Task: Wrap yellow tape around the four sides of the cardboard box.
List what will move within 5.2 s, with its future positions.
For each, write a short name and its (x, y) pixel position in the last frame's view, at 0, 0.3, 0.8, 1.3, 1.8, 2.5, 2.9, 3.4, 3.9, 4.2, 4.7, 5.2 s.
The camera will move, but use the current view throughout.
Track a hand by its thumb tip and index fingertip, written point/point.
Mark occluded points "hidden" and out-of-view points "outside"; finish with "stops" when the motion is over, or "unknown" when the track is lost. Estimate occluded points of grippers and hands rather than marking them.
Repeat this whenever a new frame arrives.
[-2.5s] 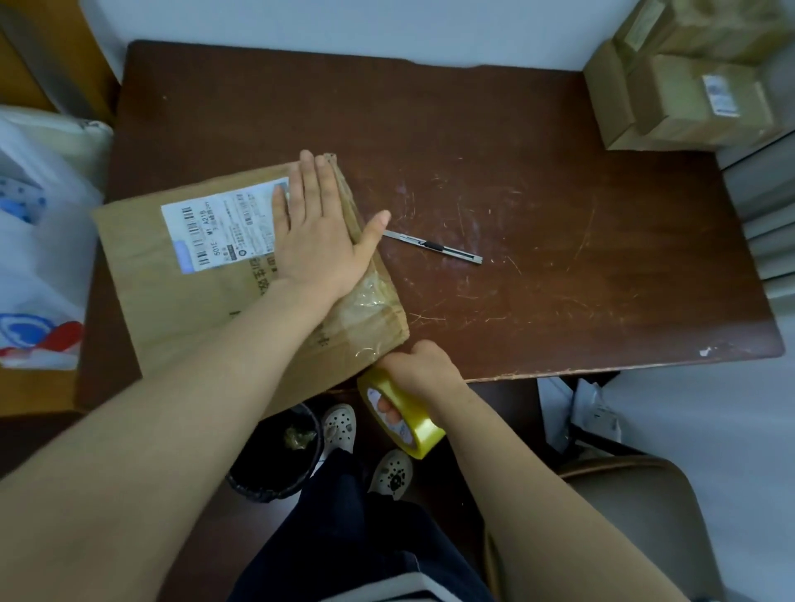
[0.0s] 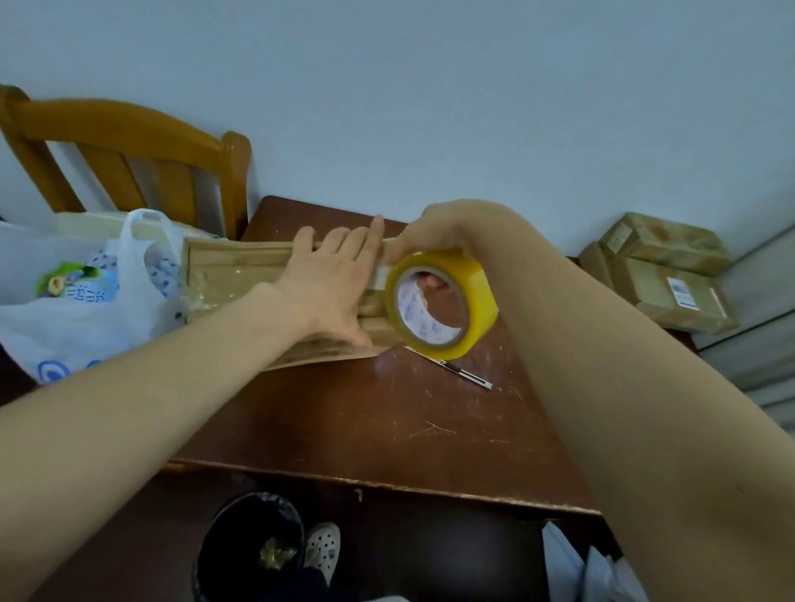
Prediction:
large cardboard box with shipping label and printed text: (288, 298) (300, 295) (304, 290) (292, 361) (300, 345) (308, 347) (313, 362) (306, 336) (303, 336) (306, 338) (311, 335) (294, 361)
yellow tape roll: (441, 304) (406, 263) (397, 354) (373, 308) (354, 290) (398, 460) (396, 447) (392, 442) (394, 440) (392, 437) (397, 432) (423, 309)
left hand: (380, 348)/(380, 213) (370, 289)/(370, 200) (377, 279)/(373, 215) (340, 273)/(340, 251) (372, 413)/(339, 326) (358, 404)/(344, 326) (387, 268)/(358, 242) (403, 298)/(369, 270) (395, 289)/(356, 261) (413, 323)/(383, 289) (288, 412)/(244, 332) (250, 322)/(220, 313)
right hand: (388, 256)/(410, 263) (387, 213)/(388, 247) (385, 306)/(387, 338) (357, 275)/(359, 303) (333, 251)/(336, 289) (382, 406)/(386, 438) (380, 400)/(383, 433) (378, 396)/(379, 422) (378, 394)/(379, 426) (377, 391)/(380, 419) (381, 379)/(397, 350) (377, 256)/(388, 271)

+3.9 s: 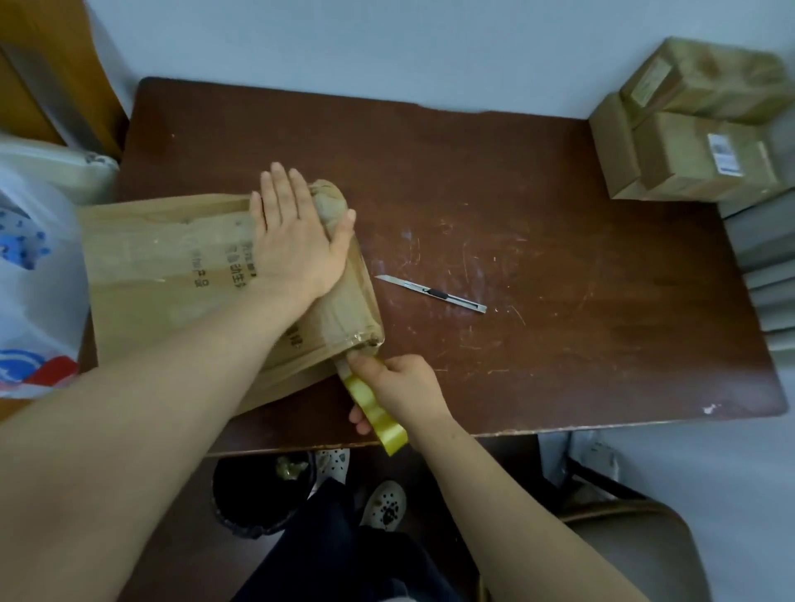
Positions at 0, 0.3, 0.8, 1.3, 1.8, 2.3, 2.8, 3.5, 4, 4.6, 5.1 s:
large cardboard box with shipping label and printed text: (234, 295) (231, 304) (239, 292) (223, 330) (250, 286) (251, 282) (248, 293) (227, 345) (265, 358) (270, 339) (273, 336)
yellow tape roll: (374, 407) (371, 404) (377, 396) (371, 284) (344, 152) (407, 335) (376, 340) (372, 352) (304, 272) (436, 432) (427, 448)
left hand: (347, 210)/(287, 173) (378, 258)/(331, 211) (227, 408)/(138, 311) (101, 325)/(76, 300) (349, 278)/(268, 122) (338, 229)/(283, 96) (431, 140)/(331, 91) (355, 232)/(318, 175) (299, 308)/(246, 240) (374, 428)/(286, 295) (365, 436)/(293, 290)
right hand: (346, 357)/(354, 391) (344, 352)/(354, 383) (346, 339)/(364, 293) (250, 202)/(296, 218) (269, 44)/(342, 104) (366, 265)/(365, 308) (345, 271)/(354, 308) (351, 309)/(339, 333) (243, 199)/(273, 243) (401, 366)/(428, 426) (408, 404)/(410, 435)

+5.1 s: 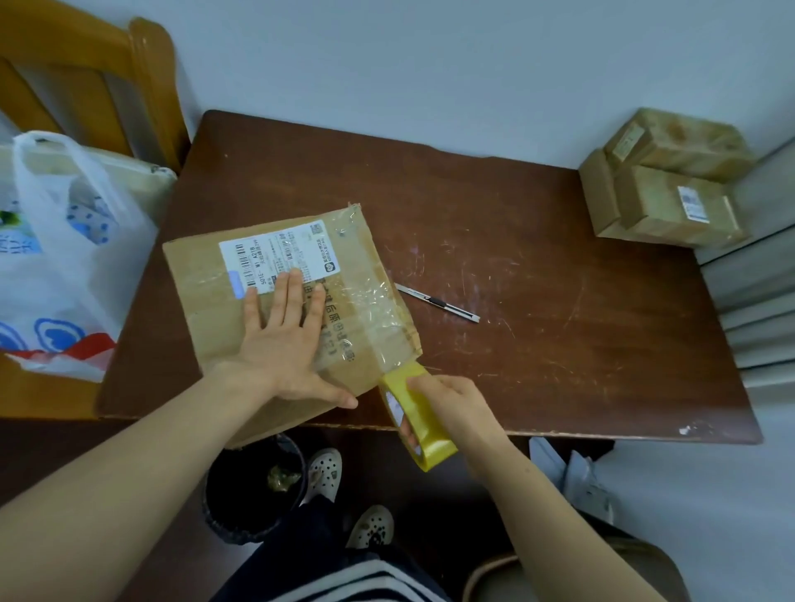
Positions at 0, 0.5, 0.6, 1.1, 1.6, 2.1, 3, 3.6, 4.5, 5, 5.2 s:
large cardboard box with shipping label and printed text: (292, 317) (289, 308) (285, 302) (274, 285) (299, 219) (306, 212) stops
yellow tape roll: (416, 416) (403, 433) (401, 431) (372, 417) (359, 364) (358, 350) (354, 344) (351, 379) (343, 371) (327, 374) (322, 369)
silver utility knife: (436, 303) (436, 303) (436, 303) (436, 303) (436, 303) (436, 303) (463, 289) (366, 257) (419, 277) (383, 284) (418, 293)
left hand: (364, 402)/(315, 276) (367, 333)/(317, 264) (372, 248)/(331, 207) (393, 254)/(358, 212) (406, 248)/(385, 207) (363, 295)/(339, 299) (353, 292)/(351, 296) (351, 323)/(345, 311) (337, 310)/(342, 315) (334, 310)/(338, 320) (334, 309)/(336, 317)
right hand: (403, 377)/(403, 405) (378, 379)/(388, 401) (377, 377)/(385, 397) (349, 363)/(360, 385) (351, 319)/(347, 344) (355, 335)/(350, 346) (462, 305)/(464, 298) (353, 267)/(353, 245) (371, 284)/(373, 290) (382, 291)/(382, 307) (394, 309)/(407, 317)

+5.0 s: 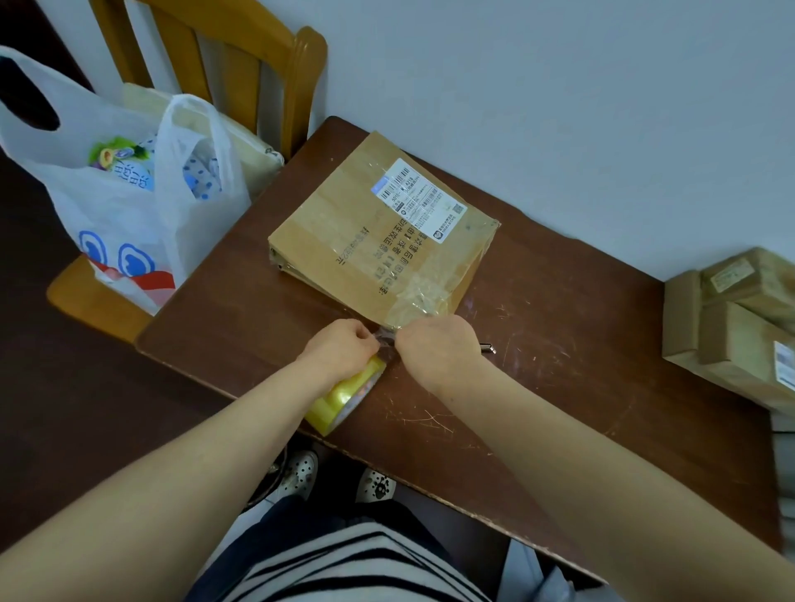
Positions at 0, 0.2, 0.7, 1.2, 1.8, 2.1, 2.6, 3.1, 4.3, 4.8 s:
yellow tape roll: (344, 395) (341, 388) (343, 392) (315, 418) (325, 403) (356, 394) (391, 395) (419, 398) (467, 398) (468, 392)
silver utility knife: (435, 344) (464, 363) (479, 415) stops
left hand: (374, 336)/(374, 347) (374, 336)/(373, 343) (374, 338)/(372, 349) (354, 365)/(350, 373) (366, 347)/(360, 355) (397, 341)/(409, 342) (435, 368)/(441, 363) (453, 388)/(458, 363) (498, 337)/(495, 350) (498, 327)/(497, 342)
right hand: (426, 337)/(421, 354) (430, 358)/(441, 372) (449, 346)/(454, 348) (383, 342)/(389, 309) (406, 347)/(386, 308) (373, 310)/(389, 351) (438, 342)/(441, 349) (474, 346)/(469, 351) (524, 360)/(537, 353) (514, 357)/(538, 323)

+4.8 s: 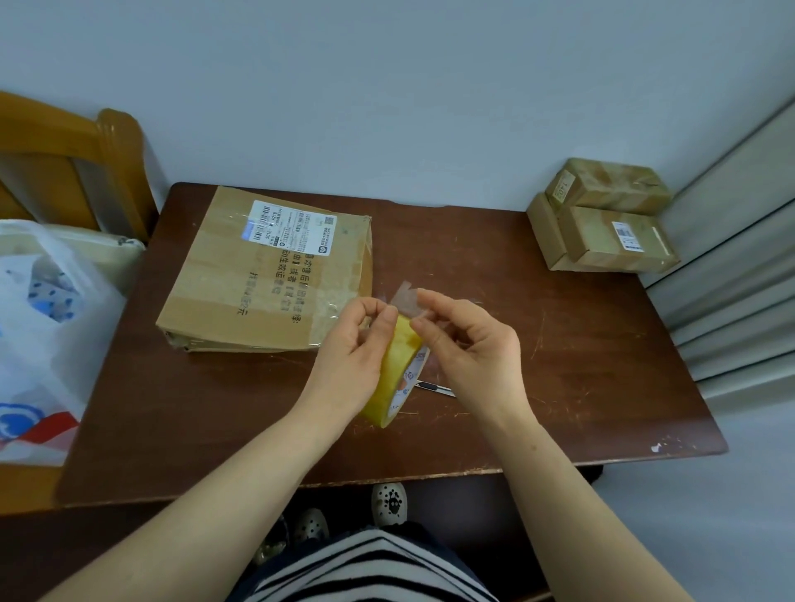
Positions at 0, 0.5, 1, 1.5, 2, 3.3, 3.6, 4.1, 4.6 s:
large cardboard box with shipping label and printed text: (273, 273) (273, 273) (273, 273) (273, 273) (273, 273) (280, 275) (362, 229) (483, 210) (512, 221)
yellow tape roll: (396, 370) (399, 347) (414, 340) (476, 355) (541, 348) (515, 316) (515, 316) (515, 316) (522, 327)
left hand: (394, 305)/(399, 318) (402, 321)/(402, 304) (420, 320)/(387, 265) (484, 341)/(469, 293) (552, 338)/(531, 303) (193, 277)/(169, 296) (289, 228)/(296, 242) (476, 221)/(473, 224) (543, 238)/(536, 250)
right hand: (418, 323)/(420, 288) (422, 302)/(418, 292) (431, 309)/(424, 307) (491, 309)/(486, 304) (577, 307)/(540, 329) (332, 307)/(344, 306) (430, 263)/(430, 259) (572, 234)/(554, 255) (525, 321)/(511, 294)

